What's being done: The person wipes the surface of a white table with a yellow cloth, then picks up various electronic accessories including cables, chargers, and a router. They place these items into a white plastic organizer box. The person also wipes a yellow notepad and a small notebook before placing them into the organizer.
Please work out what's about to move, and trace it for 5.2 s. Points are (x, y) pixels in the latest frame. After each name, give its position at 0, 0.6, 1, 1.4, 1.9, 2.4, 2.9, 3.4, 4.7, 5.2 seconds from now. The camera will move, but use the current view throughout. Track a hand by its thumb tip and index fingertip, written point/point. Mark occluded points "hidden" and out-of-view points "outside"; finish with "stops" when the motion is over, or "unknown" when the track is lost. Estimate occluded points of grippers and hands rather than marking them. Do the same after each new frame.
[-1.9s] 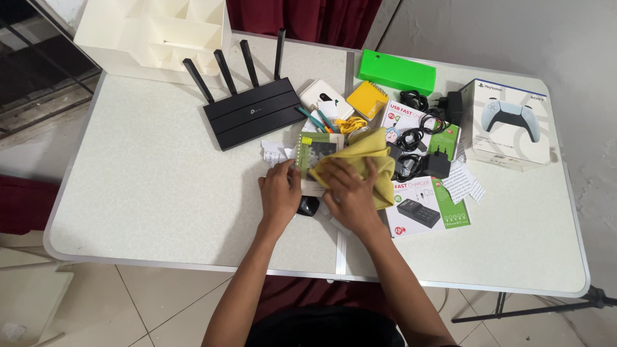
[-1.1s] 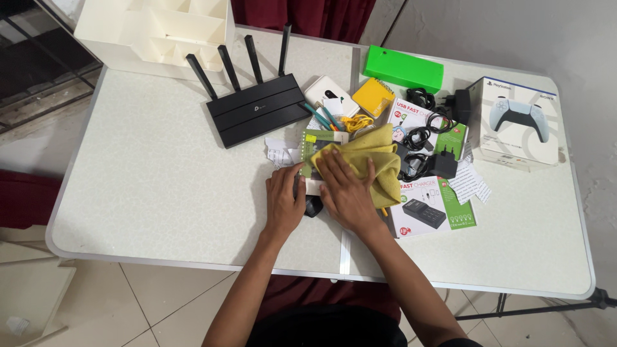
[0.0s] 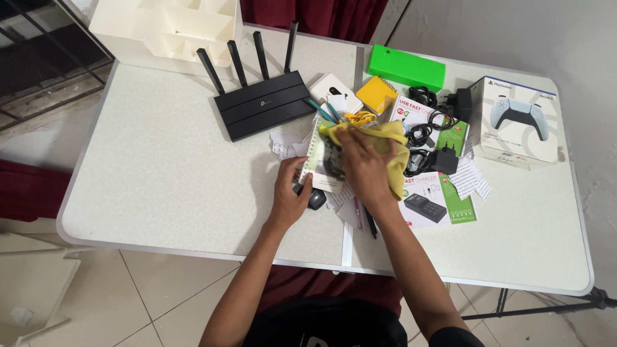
yellow cloth: (384, 149) (407, 143) (379, 149) (381, 158) (381, 158) (381, 158) (381, 158) (381, 158) (353, 176) (358, 174)
green and white spiral notebook: (324, 158) (311, 162) (327, 182) (325, 182) (331, 185) (330, 186) (298, 191) stops
small black rounded case: (316, 199) (316, 199) (316, 199) (316, 199) (316, 199) (296, 191) (260, 175) (255, 173) stops
left hand: (310, 175)/(306, 157) (292, 182)/(293, 170) (309, 201)/(310, 192) (308, 202)/(307, 191) (310, 217)/(300, 182) (304, 202)/(294, 180) (270, 189)/(262, 168) (304, 221)/(301, 197) (302, 229)/(299, 220) (301, 227)/(302, 216)
right hand: (346, 153)/(340, 132) (465, 128)/(449, 125) (383, 165)/(404, 138) (320, 231)/(323, 200) (339, 218)/(330, 195) (341, 216)/(329, 197) (318, 220)/(297, 203) (317, 225)/(307, 208) (310, 219)/(297, 192) (311, 199)/(310, 187)

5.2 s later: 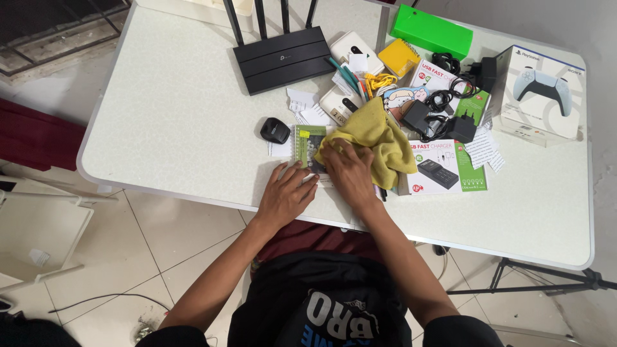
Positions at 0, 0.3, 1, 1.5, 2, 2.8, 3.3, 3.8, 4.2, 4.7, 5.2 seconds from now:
yellow cloth: (374, 140) (374, 141) (375, 139) (368, 139) (368, 143) (365, 140) (367, 151) (375, 150) (373, 141) (365, 146) (369, 158)
left hand: (314, 188)/(315, 178) (313, 188)/(313, 179) (312, 187)/(311, 179) (311, 188)/(308, 180) (313, 186)/(304, 185) (303, 190)/(303, 187) (304, 187)/(300, 184) (303, 187)/(298, 184) (303, 187)/(298, 184) (300, 188)/(298, 184) (302, 186)/(298, 165)
right hand: (325, 162)/(325, 149) (325, 178)/(325, 169) (322, 156)/(313, 139) (320, 167)/(306, 151) (323, 183)/(305, 166) (312, 168)/(298, 146) (326, 192)/(307, 170) (335, 177)/(319, 153) (325, 153)/(315, 128) (310, 170)/(295, 143) (319, 192)/(300, 167)

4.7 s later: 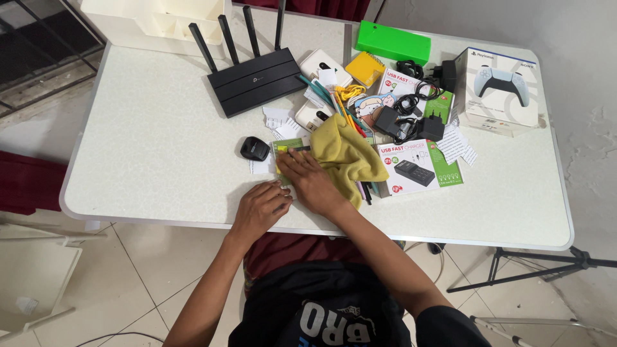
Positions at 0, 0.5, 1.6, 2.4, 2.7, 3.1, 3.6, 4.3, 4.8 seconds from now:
yellow cloth: (345, 156) (350, 167) (363, 170) (364, 170) (364, 170) (364, 170) (359, 169) (358, 165) (357, 159)
green and white spiral notebook: (289, 156) (294, 159) (296, 166) (300, 161) (302, 149) (296, 155) stops
left hand: (289, 203)/(287, 200) (290, 201)/(284, 181) (291, 201)/(288, 191) (294, 201)/(285, 176) (302, 201)/(279, 165) (310, 200)/(302, 165) (291, 193)/(303, 172) (280, 191)/(297, 172) (292, 205)/(302, 178)
right hand: (296, 185)/(280, 160) (307, 206)/(286, 183) (324, 195)/(315, 172) (306, 193)/(302, 183) (322, 176)/(326, 170) (311, 184)/(329, 177) (326, 189)/(332, 169) (338, 183)/(339, 174) (331, 176)/(325, 169)

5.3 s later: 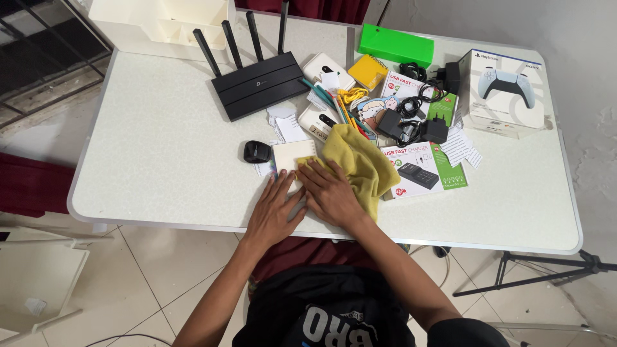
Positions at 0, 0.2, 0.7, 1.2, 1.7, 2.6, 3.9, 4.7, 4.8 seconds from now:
yellow cloth: (359, 166) (358, 164) (354, 160) (352, 164) (352, 179) (362, 176) (350, 184) (370, 196) (374, 197)
left hand: (305, 209)/(304, 188) (304, 209)/(302, 190) (300, 209)/(302, 190) (298, 206)/(297, 191) (296, 209)/(283, 176) (295, 200)/(293, 180) (294, 203)/(282, 170) (304, 215)/(286, 178) (303, 211)/(287, 177)
right hand: (307, 195)/(299, 171) (303, 186)/(296, 161) (296, 176)/(287, 154) (299, 185)/(283, 163) (305, 211)/(285, 190) (306, 185)/(300, 162) (298, 204)/(285, 185) (319, 204)/(317, 187) (320, 197)/(322, 180)

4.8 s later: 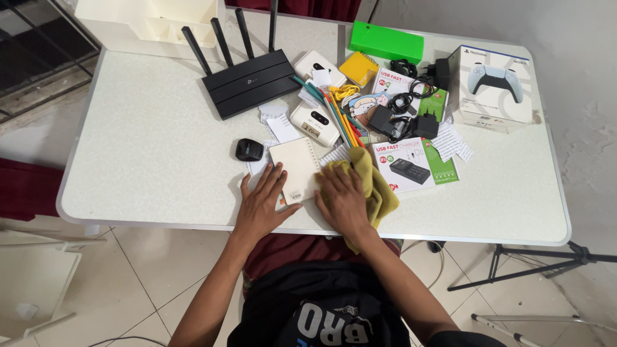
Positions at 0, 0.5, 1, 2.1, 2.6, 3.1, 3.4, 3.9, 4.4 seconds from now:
yellow cloth: (371, 191) (375, 192) (357, 201) stops
green and white spiral notebook: (296, 169) (299, 170) (302, 173) (295, 163) (277, 161) (253, 133) (225, 101) (190, 25) outside
left hand: (301, 207)/(284, 174) (303, 208)/(287, 174) (303, 211)/(289, 177) (294, 179)/(293, 169) (257, 165)/(260, 157) (226, 137)/(230, 126) (192, 105)/(198, 95) (157, 33)/(149, 16) outside
right hand: (317, 193)/(320, 175) (311, 180)/(327, 165) (314, 178)/(329, 170) (292, 187)/(302, 177) (289, 168)/(289, 149) (273, 127)/(271, 110) (246, 93)/(245, 78) (213, 24)/(215, 14) outside

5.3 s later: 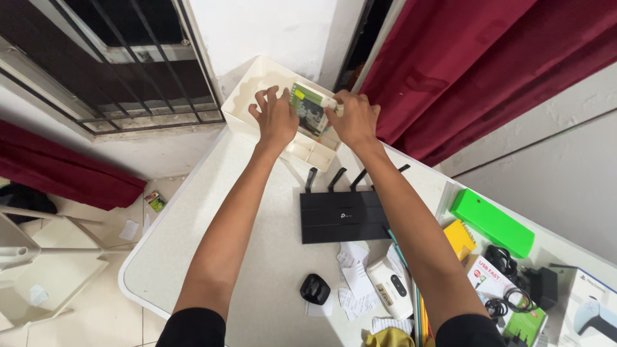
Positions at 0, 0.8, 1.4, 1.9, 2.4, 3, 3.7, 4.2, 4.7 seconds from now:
green and white spiral notebook: (311, 111) (314, 124) stops
black power adapter with coiled cable: (494, 313) (494, 313) (494, 313) (494, 313) (494, 313) (486, 336) (471, 337) (458, 335) (417, 319)
left hand: (289, 111)/(287, 92) (362, 161)/(363, 138) (425, 267)/(424, 245) (437, 317)/(440, 296) (457, 343)/(462, 311) outside/(480, 309) outside/(469, 317) outside/(447, 307) (426, 342)/(412, 297)
right hand: (327, 111)/(335, 102) (381, 166)/(383, 146) (436, 274)/(436, 254) (450, 324)/(453, 308) outside/(492, 343) outside outside (493, 346)/(501, 324) (430, 326)/(445, 298)

